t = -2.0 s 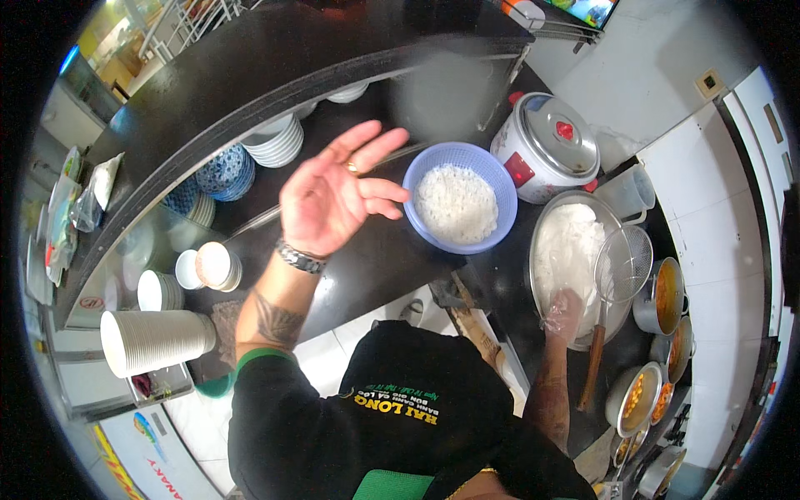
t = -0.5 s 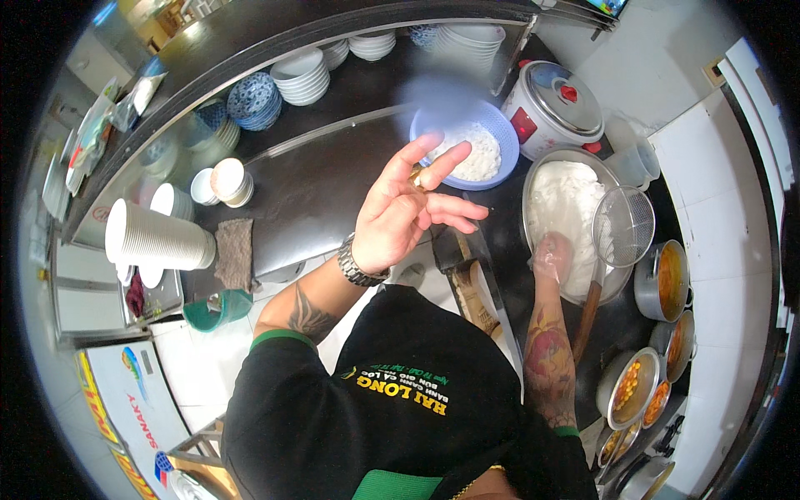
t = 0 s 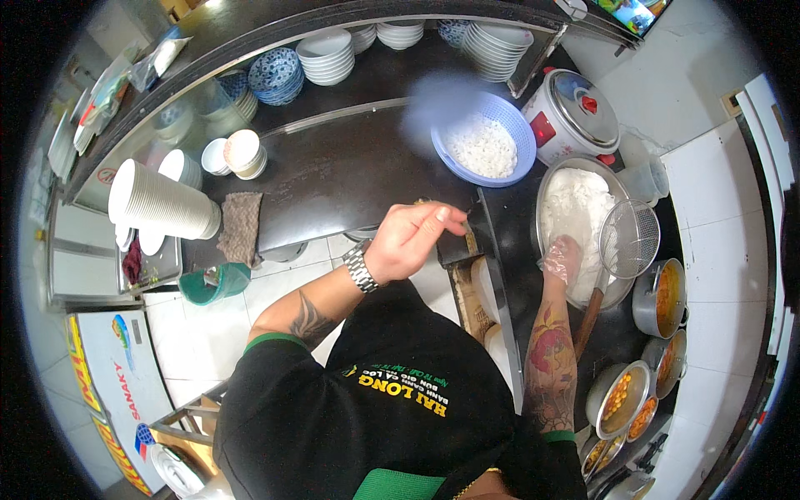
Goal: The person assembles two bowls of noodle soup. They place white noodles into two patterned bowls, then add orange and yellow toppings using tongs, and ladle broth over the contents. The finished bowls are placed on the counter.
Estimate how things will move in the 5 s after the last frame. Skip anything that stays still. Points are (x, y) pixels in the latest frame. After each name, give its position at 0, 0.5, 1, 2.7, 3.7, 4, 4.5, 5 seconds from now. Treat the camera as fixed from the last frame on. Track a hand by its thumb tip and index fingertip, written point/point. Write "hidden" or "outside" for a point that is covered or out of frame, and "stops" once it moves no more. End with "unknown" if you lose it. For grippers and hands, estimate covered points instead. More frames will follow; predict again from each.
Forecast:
small blue-patterned bowl: (272, 71) (272, 71) (272, 71) (272, 71) (272, 71) (272, 71) (272, 71) (286, 84)
left hand: (443, 210)/(460, 212) (409, 132)/(420, 152) (407, 78)/(416, 73) (501, 228)/(492, 223) (379, 194)/(373, 198) (348, 120)/(346, 134) (302, 64)/(315, 76) (266, 88)/(275, 96)
right hand: (555, 242)/(561, 239) (556, 251)/(568, 247) (558, 258)/(569, 255) (515, 145)/(542, 125) (464, 164)/(482, 137) (483, 163)/(492, 141) (519, 129)/(523, 122) (486, 175)/(497, 154)

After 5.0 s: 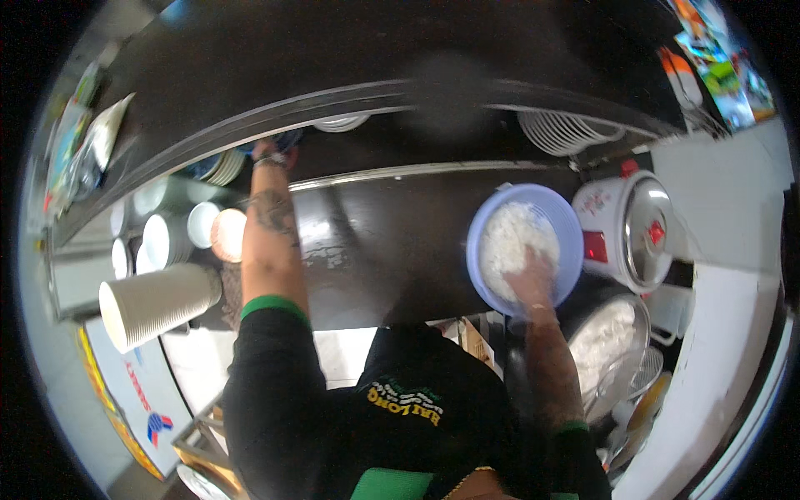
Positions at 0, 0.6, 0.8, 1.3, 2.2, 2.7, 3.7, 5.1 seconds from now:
small blue-patterned bowl: (272, 141) (266, 161) (351, 222) (475, 283) (490, 291) (514, 320) (499, 337) (452, 255)
portion of white noodles: hidden hidden hidden (570, 265) (701, 329) (503, 297) (492, 317) (448, 255)
left hand: (253, 125)/(266, 129) (244, 192)/(252, 183) (301, 239)/(316, 223) (413, 270)/(424, 258) (453, 270)/(451, 252) (462, 292)/(479, 282) (452, 319)/(473, 278) (417, 267)/(438, 253)
right hand: (512, 274)/(530, 247) (585, 270)/(590, 249) (534, 266)/(543, 239) (592, 269)/(598, 249) unknown

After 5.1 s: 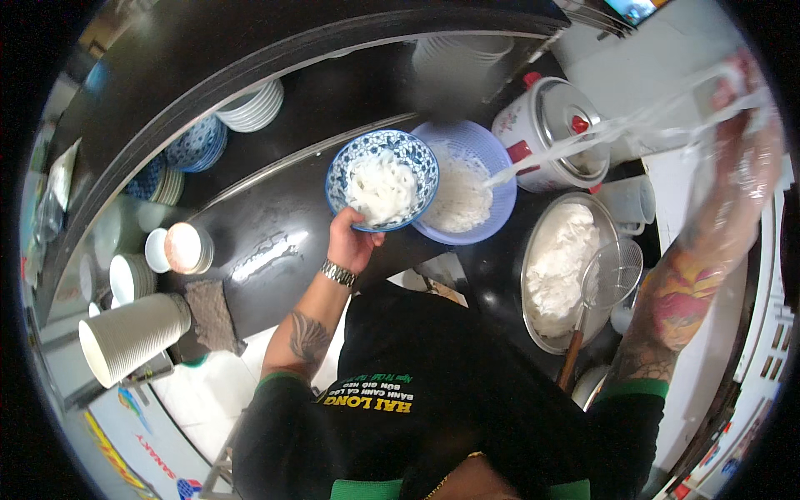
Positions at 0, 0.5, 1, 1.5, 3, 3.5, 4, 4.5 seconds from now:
small blue-patterned bowl: (382, 181) (339, 211) (329, 199) (328, 206) stops
large blue-patterned bowl: (195, 141) (195, 141) (195, 141) (195, 141) (194, 149) (181, 154) (250, 141) (427, 186)
portion of white noodles: (381, 187) (333, 210) (328, 198) stops
left hand: (358, 212)/(376, 198) (328, 244)/(325, 234) (331, 224)/(332, 224) (202, 150)/(209, 163) (224, 155)/(218, 143) (227, 147)/(220, 140) (290, 229)/(287, 218) (346, 238)/(355, 213)
right hand: (723, 55)/(702, 45) (458, 204)/(466, 175) (505, 182)/(509, 173) (460, 220)/(473, 189) (252, 150)/(258, 158) (230, 146)/(230, 155) (302, 159)/(288, 173) (458, 187)/(465, 162)

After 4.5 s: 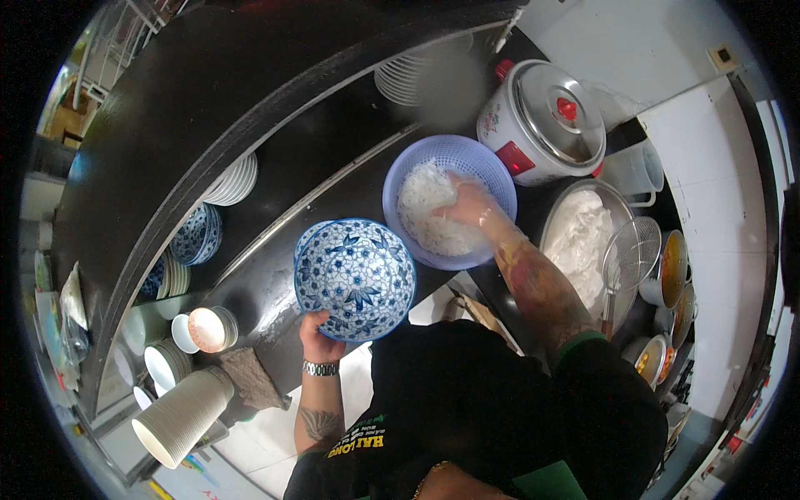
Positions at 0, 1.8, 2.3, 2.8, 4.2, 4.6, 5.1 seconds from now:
large blue-patterned bowl: (355, 279) (370, 263) (401, 242) (404, 260) (368, 290) (379, 296) (354, 317)
portion of white noodles: hidden hidden (371, 287) (409, 241) (365, 270) (381, 287) (379, 301)
left hand: (322, 314)/(329, 282) (359, 273)/(353, 249) (372, 254)/(385, 229) (373, 283)/(379, 229) (340, 298)/(362, 262) (349, 307)/(363, 261) (333, 315)/(367, 272)

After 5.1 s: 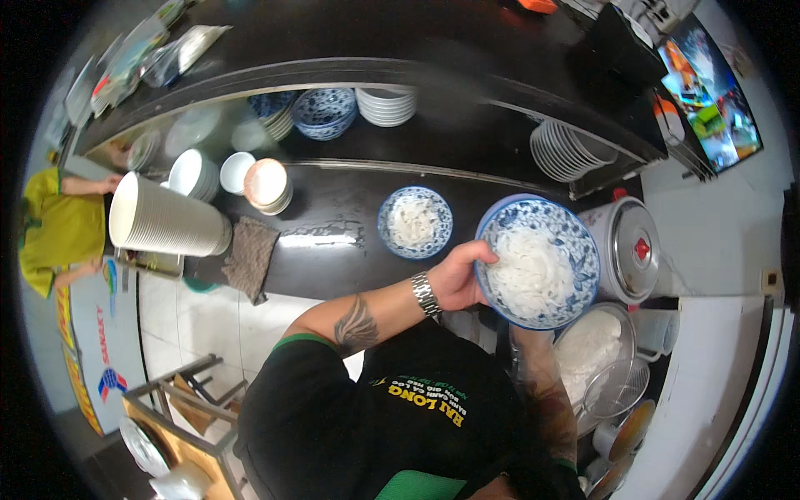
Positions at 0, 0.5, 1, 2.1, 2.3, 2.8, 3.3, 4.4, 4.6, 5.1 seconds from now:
small blue-patterned bowl: (415, 222) (415, 222) (415, 222) (424, 253) (438, 288) (498, 395) (468, 395) (448, 386) stops
large blue-patterned bowl: (536, 264) (518, 221) (497, 196) (401, 199) (414, 199) (459, 285) (462, 275) (541, 355) (565, 361) (604, 367)
metal tongs: hidden hidden hidden outside outside outside outside (623, 450) (629, 469) (637, 452)
portion of white noodles: (411, 221) (411, 221) hidden (419, 248) (434, 280) (498, 384) (471, 387) (456, 383) stops
portion of white noodles: (528, 272) (509, 229) (491, 197) (406, 202) (421, 207) (452, 293) (459, 284) (538, 359) (561, 364) (592, 369)
left hand: (493, 257)/(524, 250) (484, 235)/(501, 214) (457, 207)/(476, 186) (363, 191)/(386, 176) (386, 177)/(413, 176) (442, 195)/(481, 246) (427, 193)/(476, 235) (504, 308)/(538, 304) (534, 313)/(561, 309) (576, 330)/(597, 323)
right hand: (508, 292)/(525, 262) (494, 304)/(501, 267) (487, 322)/(509, 282) (412, 267)/(410, 267) (426, 308)/(421, 307) (439, 399)/(444, 387) (423, 400)/(432, 390) (608, 482)/(605, 484) (619, 497)/(622, 496) outside

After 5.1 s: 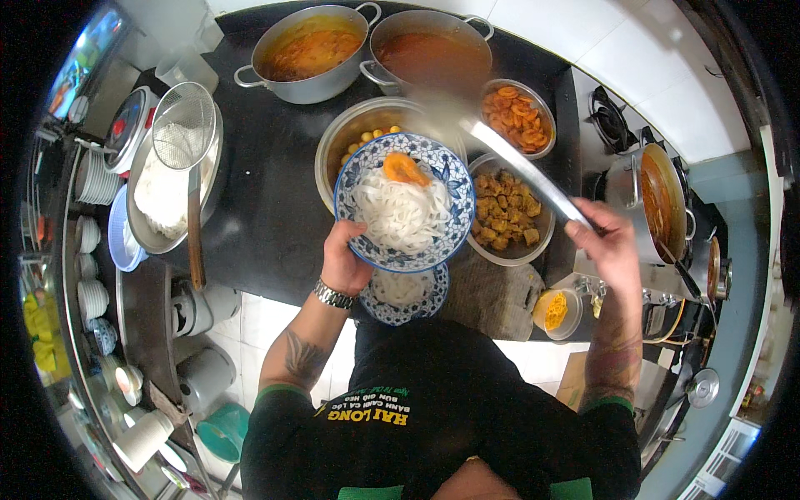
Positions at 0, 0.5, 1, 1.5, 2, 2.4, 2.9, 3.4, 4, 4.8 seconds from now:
large blue-patterned bowl: (404, 201) (376, 206) (353, 218) (342, 217) (330, 220) (320, 217) (322, 203) (332, 201) (335, 191) (356, 153)
metal tongs: (519, 169) (545, 135) (531, 139) (452, 217) (507, 97) (451, 63) (462, 59) (454, 63) (468, 55) (449, 146)
portion of white noodles: (400, 210) (373, 216) (351, 227) (339, 233) (328, 228) (319, 221) (322, 207) (332, 205) (335, 195) (354, 166)
orange shrimp: (404, 169) (372, 175) (348, 188) (330, 193) (320, 193) (311, 189) (314, 174) (326, 173) (329, 164) (351, 125)
orange shrimp: hidden hidden hidden (346, 204) (328, 251) (318, 246) (319, 232) (329, 231) (330, 221) (350, 186)
left hand: (360, 225)/(378, 194) (334, 234)/(350, 206) (313, 250)/(326, 223) (298, 239)/(318, 216) (281, 244)/(304, 216) (274, 242)/(296, 219) (276, 226)/(296, 206) (286, 222)/(306, 203) (288, 211)/(309, 193) (301, 162)/(330, 142)
right hand: (566, 227)/(568, 208) (573, 172)/(579, 148) (537, 151)/(541, 142) (536, 260)/(528, 228) (537, 123)/(535, 94) (475, 79)/(474, 70) (471, 64)/(477, 56) (466, 77)/(469, 75) (485, 68)/(489, 57) (532, 158)/(508, 113)

